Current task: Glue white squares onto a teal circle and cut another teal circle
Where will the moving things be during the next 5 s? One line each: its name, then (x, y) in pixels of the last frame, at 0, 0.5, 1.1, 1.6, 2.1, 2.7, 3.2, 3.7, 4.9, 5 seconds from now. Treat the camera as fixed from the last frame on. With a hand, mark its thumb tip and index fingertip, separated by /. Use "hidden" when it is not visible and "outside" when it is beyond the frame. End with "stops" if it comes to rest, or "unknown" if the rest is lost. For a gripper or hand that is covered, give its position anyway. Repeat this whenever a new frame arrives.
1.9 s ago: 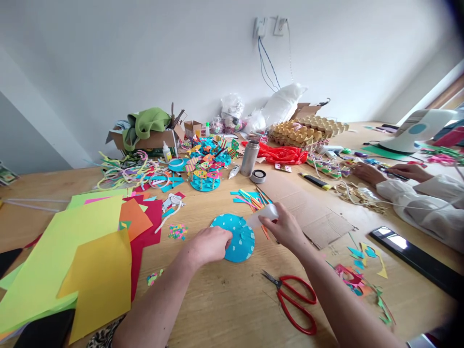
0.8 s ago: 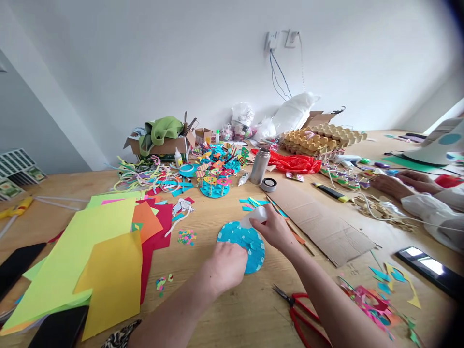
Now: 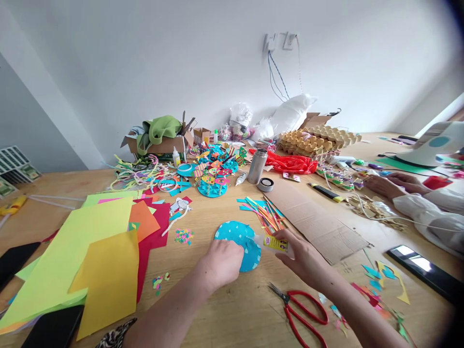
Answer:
translucent glue bottle with yellow label: (276, 245) (273, 242) (265, 233) (267, 242) (265, 231) (257, 226) (260, 223) (264, 221) (275, 222) (274, 225)
right hand: (280, 253)/(274, 243) (277, 242)/(271, 231) (269, 228)/(266, 229) (274, 248)/(261, 239) (266, 234)/(262, 225) (258, 227)/(258, 221) (263, 218)/(264, 218) (266, 216)/(265, 217) (280, 217)/(274, 219) (277, 219)/(275, 223)

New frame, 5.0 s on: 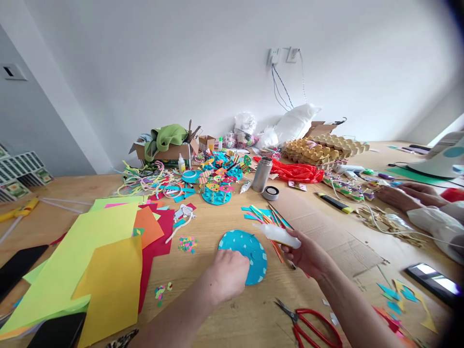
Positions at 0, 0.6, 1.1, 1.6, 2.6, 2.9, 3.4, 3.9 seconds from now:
translucent glue bottle with yellow label: (281, 236) (279, 244) (278, 232) (250, 218) (243, 218) stops
right hand: (284, 229)/(281, 233) (278, 236)/(280, 241) (283, 230)/(280, 228) (255, 226)/(248, 216) (256, 247)/(253, 249) (255, 255)/(250, 258) (259, 254)/(258, 260) (269, 247)/(271, 255)

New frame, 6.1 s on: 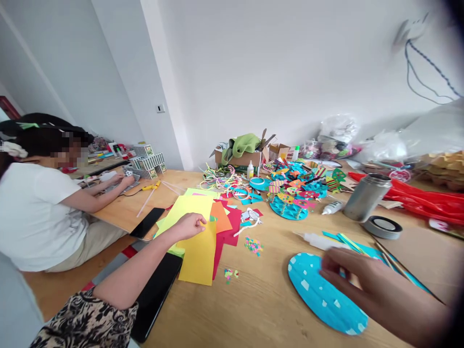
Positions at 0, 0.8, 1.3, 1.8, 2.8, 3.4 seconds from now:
short white rope: (246, 225) (257, 202) (266, 211) stops
left hand: (203, 229)/(206, 226) (209, 223)/(213, 215) (223, 238)/(237, 221) (213, 230)/(214, 208) unknown
right hand: (307, 263)/(313, 272) (258, 209)/(255, 210) (241, 214)/(241, 218) (223, 213)/(223, 217) (226, 227)/(227, 230) (222, 219)/(219, 220)

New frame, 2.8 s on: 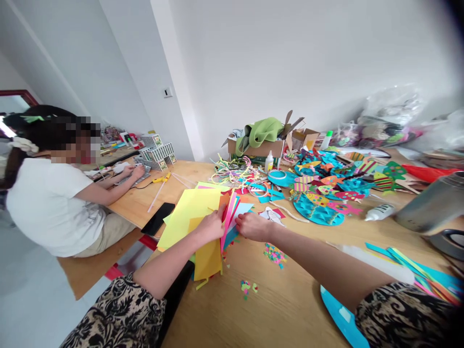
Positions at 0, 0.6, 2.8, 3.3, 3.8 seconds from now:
stack of colored paper sheets: (205, 228) (205, 229) (203, 224) (202, 224) (197, 218)
right hand: (241, 229)/(242, 232) (236, 220)/(233, 220) (234, 210)/(235, 210) (229, 210)/(229, 210) unknown

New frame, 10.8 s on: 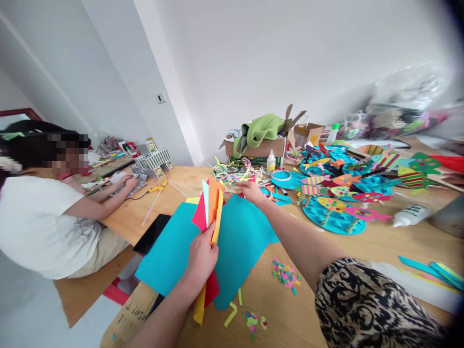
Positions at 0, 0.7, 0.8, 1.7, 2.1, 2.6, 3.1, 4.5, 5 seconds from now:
stack of colored paper sheets: (207, 232) (223, 247) (222, 251) (198, 308) stops
large teal paper sheet: (168, 249) (168, 249) (168, 249) (164, 261) (172, 248) (167, 254) (191, 215) outside outside
left hand: (212, 243)/(213, 221) (240, 259)/(246, 231) (248, 267)/(247, 232) (201, 245)/(199, 233) (205, 251)/(201, 243) (206, 254)/(202, 244) (186, 230)/(189, 223) outside outside
right hand: (234, 185)/(235, 182) (265, 160)/(258, 160) (263, 160)/(255, 160) (241, 229)/(243, 229) (265, 292)/(265, 276) unknown

